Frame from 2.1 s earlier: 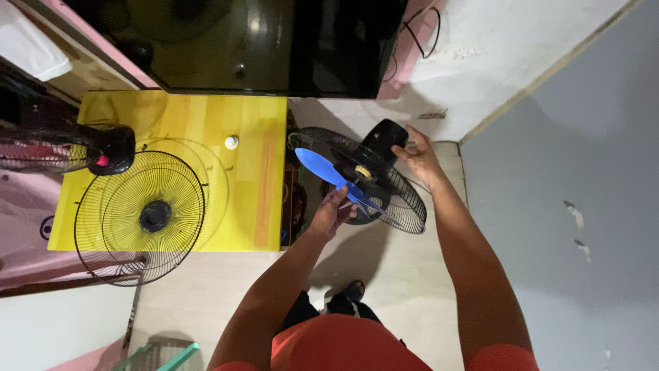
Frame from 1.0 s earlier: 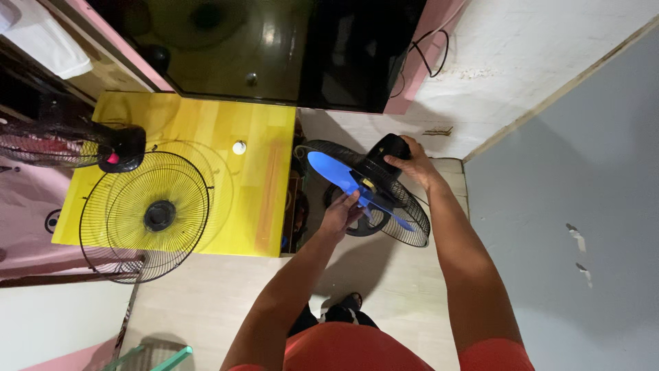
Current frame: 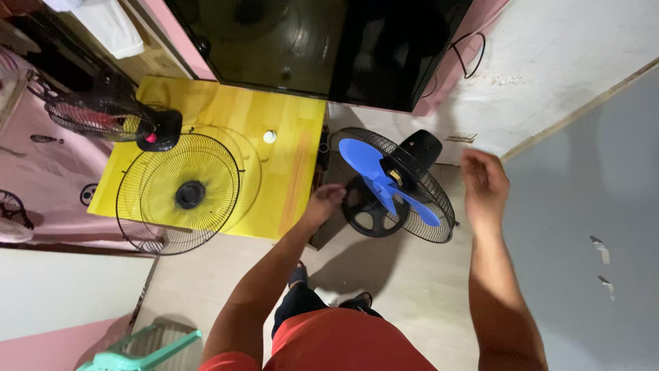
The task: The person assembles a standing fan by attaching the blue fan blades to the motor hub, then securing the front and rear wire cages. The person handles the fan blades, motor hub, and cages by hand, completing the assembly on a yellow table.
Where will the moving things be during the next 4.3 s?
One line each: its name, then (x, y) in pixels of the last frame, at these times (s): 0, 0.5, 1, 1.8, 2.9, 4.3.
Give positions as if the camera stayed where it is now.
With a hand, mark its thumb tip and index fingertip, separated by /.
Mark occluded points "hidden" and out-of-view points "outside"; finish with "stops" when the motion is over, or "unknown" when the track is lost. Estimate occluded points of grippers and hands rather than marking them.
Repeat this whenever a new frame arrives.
white blade cap: (270, 136) (270, 136) (270, 136) hidden (363, 201) (381, 194)
left hand: (344, 190)/(342, 187) (302, 175)/(298, 167) (289, 163)/(285, 140) (282, 158)/(284, 142) (358, 200)/(362, 203) (379, 197)/(374, 197)
right hand: (465, 164)/(468, 153) (365, 203)/(362, 191) (349, 220)/(357, 206) (347, 217)/(354, 205) (383, 225)/(384, 217) (391, 195)/(383, 200)

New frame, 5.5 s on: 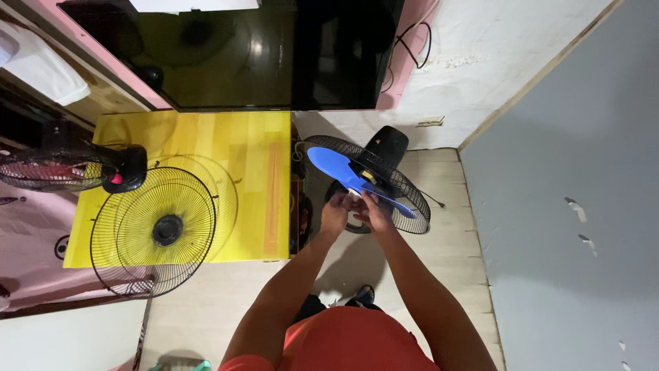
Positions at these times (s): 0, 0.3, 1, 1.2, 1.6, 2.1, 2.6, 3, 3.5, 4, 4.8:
left hand: (349, 197)/(349, 198) (354, 199)/(347, 194) (354, 199)/(349, 194) (352, 200)/(350, 197) (353, 196)/(348, 194) (352, 193)/(348, 195) (352, 194)/(350, 197) (351, 196)/(356, 202) (358, 197)/(362, 203) (358, 197)/(365, 205) (359, 202)/(368, 208)

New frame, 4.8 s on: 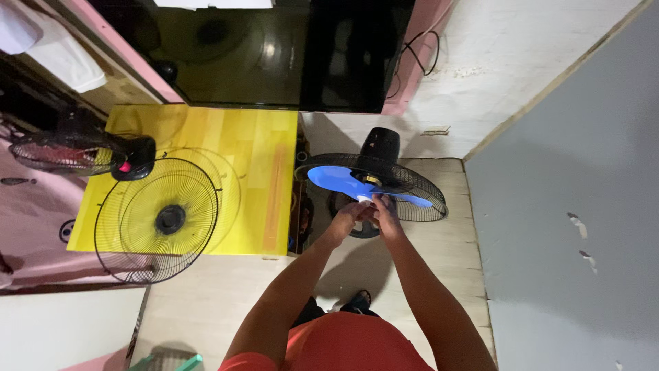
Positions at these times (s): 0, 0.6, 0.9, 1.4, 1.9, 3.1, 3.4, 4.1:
black wire front cage: (160, 221) (160, 221) (160, 221) (160, 221) (166, 216) (186, 234) (220, 260) (352, 252)
left hand: (362, 202)/(370, 210) (328, 232)/(327, 227) (289, 242)/(292, 234) (217, 263)/(202, 253) (182, 279)/(172, 264) (137, 272)/(135, 258) (158, 279)/(168, 271) (283, 235)/(287, 232)
right hand: (375, 194)/(370, 193) (357, 228)/(360, 226) (325, 238)/(323, 236) (271, 246)/(270, 244) (249, 254)/(247, 251) (231, 249)/(232, 229) (259, 251)/(262, 228) (425, 256)/(423, 262)

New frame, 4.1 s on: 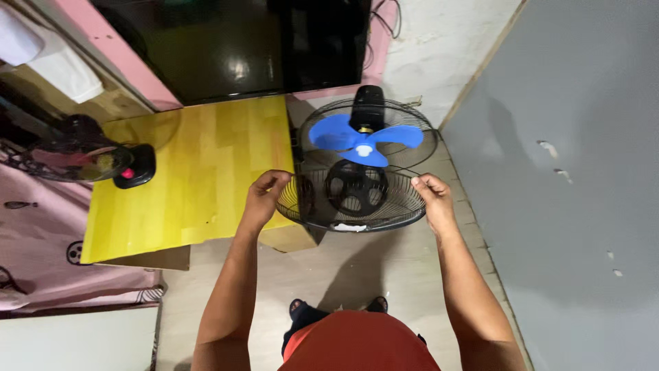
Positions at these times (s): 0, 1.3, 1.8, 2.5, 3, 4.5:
black wire front cage: (350, 202) (359, 163) (355, 163) (359, 163) (358, 164) (362, 158)
left hand: (287, 178)/(289, 178) (286, 138)/(297, 140) (282, 139)/(292, 143) (286, 141)/(295, 145) (286, 140)/(292, 150) (289, 138)/(294, 142)
right hand: (414, 181)/(413, 188) (441, 160)/(443, 153) (436, 163)/(430, 161) (441, 163)/(436, 161) (440, 163)/(434, 162) (442, 154)/(433, 149)

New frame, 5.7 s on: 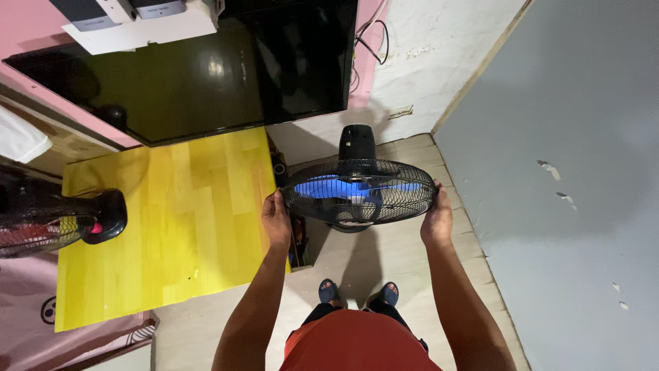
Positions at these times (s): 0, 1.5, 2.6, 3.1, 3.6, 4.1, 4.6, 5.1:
left hand: (277, 194)/(284, 192) (286, 203)/(305, 197) (291, 198)/(307, 190) (295, 193)/(315, 187) (294, 196)/(319, 189) (285, 202)/(299, 199) (265, 196)/(285, 190) (269, 197)/(296, 199)
right hand: (446, 191)/(434, 180) (444, 193)/(430, 187) (413, 209)/(428, 193) (420, 205)/(423, 195) (431, 199)/(424, 192) (416, 204)/(419, 191) (384, 221)/(385, 210) (391, 216)/(390, 206)

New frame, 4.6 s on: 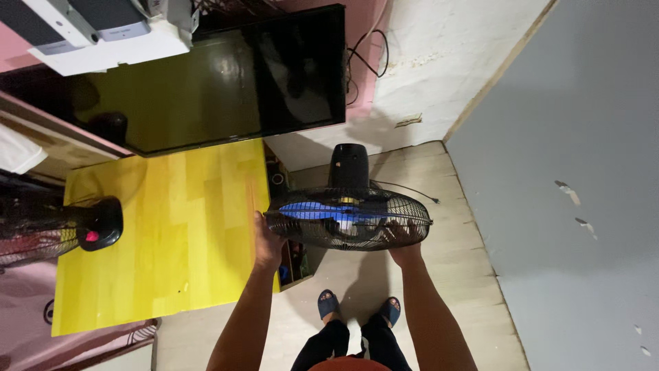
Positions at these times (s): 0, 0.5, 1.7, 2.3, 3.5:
left hand: (255, 214)/(278, 206) (261, 215)/(290, 216) (273, 239)/(282, 237) (306, 266)/(290, 247) (335, 289)/(314, 251)
right hand: (383, 239)/(386, 227) (391, 234)/(391, 223) (412, 231)/(413, 226) (385, 263)/(393, 247) (354, 281)/(368, 247)

